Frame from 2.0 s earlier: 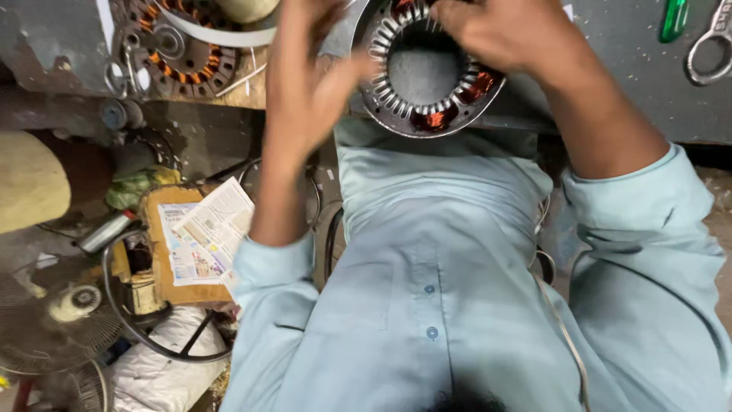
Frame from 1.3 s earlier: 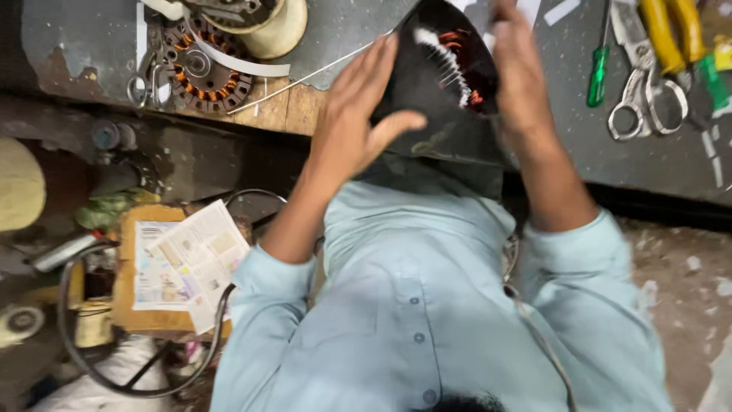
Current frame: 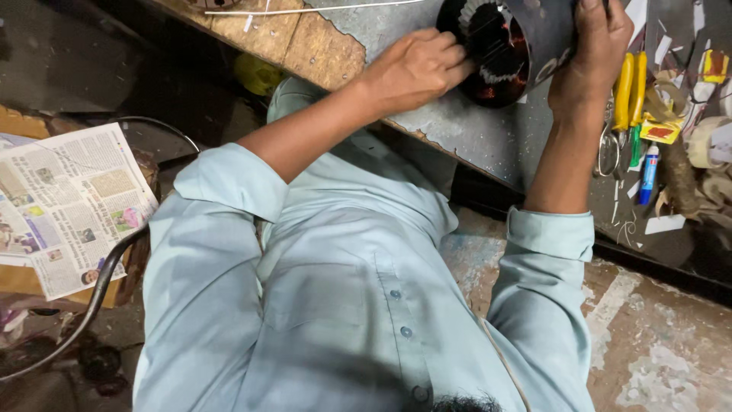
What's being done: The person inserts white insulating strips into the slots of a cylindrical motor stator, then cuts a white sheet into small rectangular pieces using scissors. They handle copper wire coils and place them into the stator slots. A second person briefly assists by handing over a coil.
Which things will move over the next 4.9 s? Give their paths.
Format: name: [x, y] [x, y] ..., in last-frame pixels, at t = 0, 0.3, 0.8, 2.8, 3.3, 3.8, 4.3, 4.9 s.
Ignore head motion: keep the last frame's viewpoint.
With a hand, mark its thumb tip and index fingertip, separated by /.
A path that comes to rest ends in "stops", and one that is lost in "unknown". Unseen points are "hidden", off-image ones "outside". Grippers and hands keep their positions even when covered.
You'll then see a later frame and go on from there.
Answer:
black cylindrical motor stator: [517, 41] [512, 38] [511, 45] [471, 62] [462, 55] [455, 53] [425, 31] [402, 19]
left hand: [443, 74]/[455, 67] [444, 77]/[456, 71] [444, 75]/[456, 69] [432, 87]/[452, 66] [422, 85]/[450, 51] [390, 69]/[410, 37] [398, 47]/[402, 6] [415, 67]/[414, 24]

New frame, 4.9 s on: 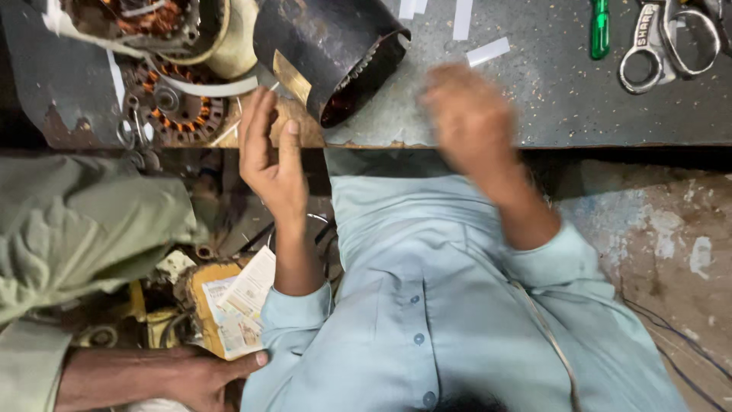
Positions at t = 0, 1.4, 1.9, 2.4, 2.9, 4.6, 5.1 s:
small white insulating strip: [462, 19] [462, 19] [462, 19] [441, 107] [441, 96] [353, 170] [408, 182]
left hand: [290, 119]/[263, 91] [338, 150]/[335, 141] [293, 145]/[267, 121] [279, 168]/[250, 148] [272, 130]/[263, 103] [339, 168]/[338, 158] [388, 200]/[394, 196]
right hand: [426, 100]/[426, 89] [469, 121]/[494, 46] [462, 138]/[489, 66] [473, 133]/[484, 116] [478, 117]/[483, 110] outside outside

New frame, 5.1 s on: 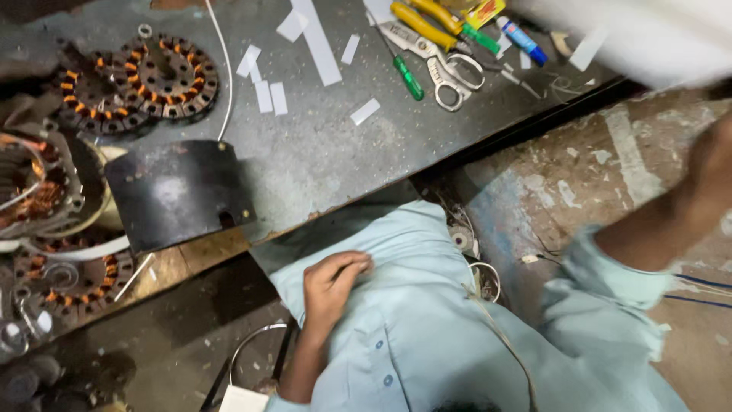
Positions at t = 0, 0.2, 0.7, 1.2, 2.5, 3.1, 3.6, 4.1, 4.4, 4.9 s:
small white insulating strip: [367, 237] [386, 230] hidden hidden [463, 200] [478, 182] [468, 187] stops
large white sheet: [652, 34] [508, 116] [469, 117] [503, 33] [507, 124] [516, 114] [512, 122] [509, 127] stops
large metal scissors: [435, 59] [435, 59] [435, 59] hidden [579, 175] [514, 238] [514, 219] [512, 218] [513, 217] [518, 212]
left hand: [360, 264]/[363, 258] [376, 237]/[382, 228] [423, 166]/[428, 176] [452, 52]/[457, 68] [470, 199]/[468, 195] [480, 179]/[478, 173] [474, 181]/[471, 179] stops
right hand: [682, 79]/[701, 74] [571, 97]/[581, 95] [520, 104]/[525, 90] [486, 80]/[486, 59] [514, 191]/[520, 192] [508, 275]/[511, 258] [504, 250]/[503, 246] [499, 248]/[500, 242] [505, 248]/[499, 241] [512, 243]/[501, 238]

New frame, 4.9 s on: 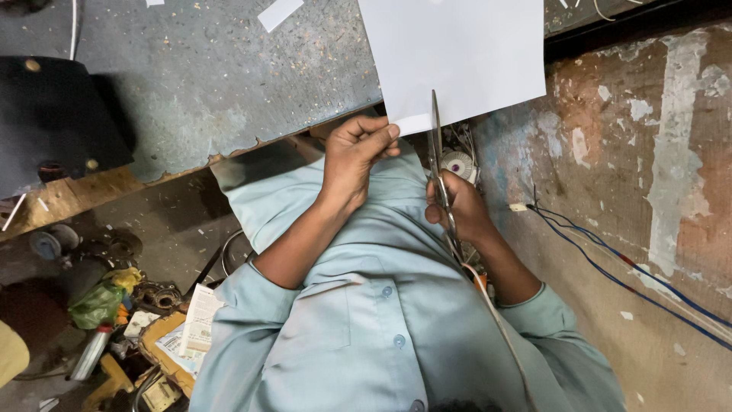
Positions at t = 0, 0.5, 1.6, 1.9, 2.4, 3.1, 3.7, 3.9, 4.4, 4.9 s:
large white sheet: [455, 53] [455, 53] [454, 33] [439, 79] [438, 89] [434, 109] [427, 94] [425, 95] [411, 82] [410, 81]
large metal scissors: [441, 179] [438, 177] [447, 184] [435, 203] [432, 199] [427, 202] [421, 200] [421, 202] [419, 191] [418, 198]
left hand: [392, 130]/[391, 124] [390, 130]/[390, 124] [323, 115]/[285, 70] [403, 136]/[401, 119] [404, 129]/[407, 118] [403, 140]/[404, 134] [369, 172]/[365, 150] [376, 168]/[375, 155] [372, 144]/[368, 127] [368, 147]/[364, 120]
right hand: [427, 214]/[431, 198] [424, 211]/[432, 201] [433, 211]/[440, 214] [427, 234]/[435, 233] [425, 231]/[427, 226] [417, 236]/[425, 228] [413, 228]/[419, 228] [412, 231]/[419, 229] [409, 225]/[416, 215] [408, 229]/[414, 221]

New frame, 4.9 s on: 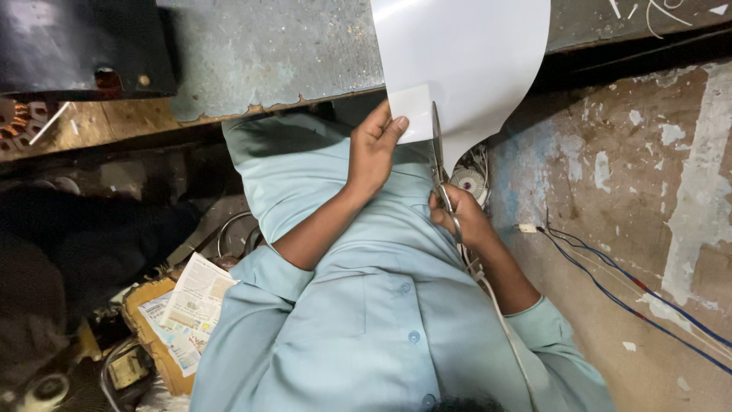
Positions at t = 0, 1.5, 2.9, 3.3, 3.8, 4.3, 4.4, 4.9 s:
large white sheet: [460, 59] [464, 77] [447, 41] [447, 55] [443, 57] [435, 56] stops
large metal scissors: [441, 185] [439, 185] [435, 179] [431, 180] [425, 178] stops
left hand: [405, 120]/[406, 94] [407, 121]/[410, 99] [408, 114]/[404, 88] [397, 119]/[385, 90] [390, 117]/[379, 90] [386, 117]/[378, 93] [385, 116]/[376, 93] [389, 125]/[381, 101]
right hand: [427, 215]/[434, 209] [424, 217]/[433, 211] [418, 204]/[426, 197] [417, 207]/[424, 201] [412, 208]/[419, 203] [408, 208]/[418, 208] [408, 210]/[418, 209] [409, 203]/[417, 205]

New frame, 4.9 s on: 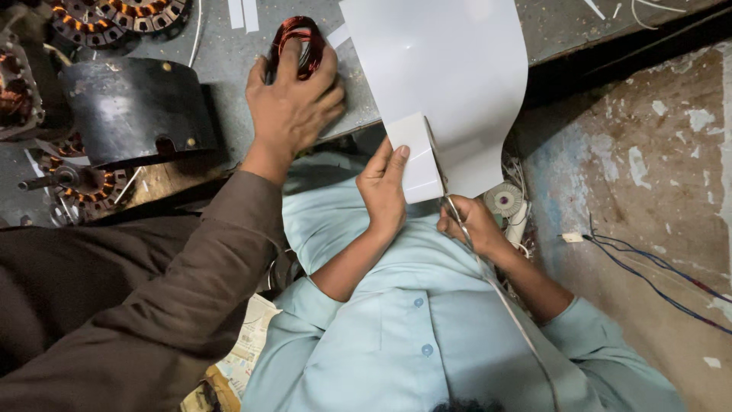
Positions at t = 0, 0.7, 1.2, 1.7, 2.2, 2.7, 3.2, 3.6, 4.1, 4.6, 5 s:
large white sheet: [440, 82] [452, 76] [437, 74] [425, 74] [421, 76] [420, 67] [417, 72] [428, 74] [429, 79] [441, 55] [433, 60]
large metal scissors: [446, 195] [448, 187] [442, 183] [433, 183] [432, 183] [423, 182] [422, 180] [422, 173] [424, 170] [430, 152] [428, 152]
left hand: [404, 150]/[395, 130] [402, 131]/[400, 108] [394, 128]/[387, 105] [384, 127]/[378, 108] [382, 130]/[375, 110] [364, 107]/[363, 90] [364, 118]/[356, 97] [362, 106]/[356, 86] [365, 106]/[354, 83] [367, 81]/[357, 55] [362, 82]/[353, 55]
right hand: [436, 222]/[445, 222] [432, 219]/[445, 208] [423, 210]/[426, 195] [419, 209]/[428, 206] [419, 211]/[436, 214] [410, 209]/[421, 202] [410, 208]/[414, 200] [407, 202]/[411, 187] [413, 199]/[421, 191] [420, 178]/[411, 164] [418, 171]/[415, 160]

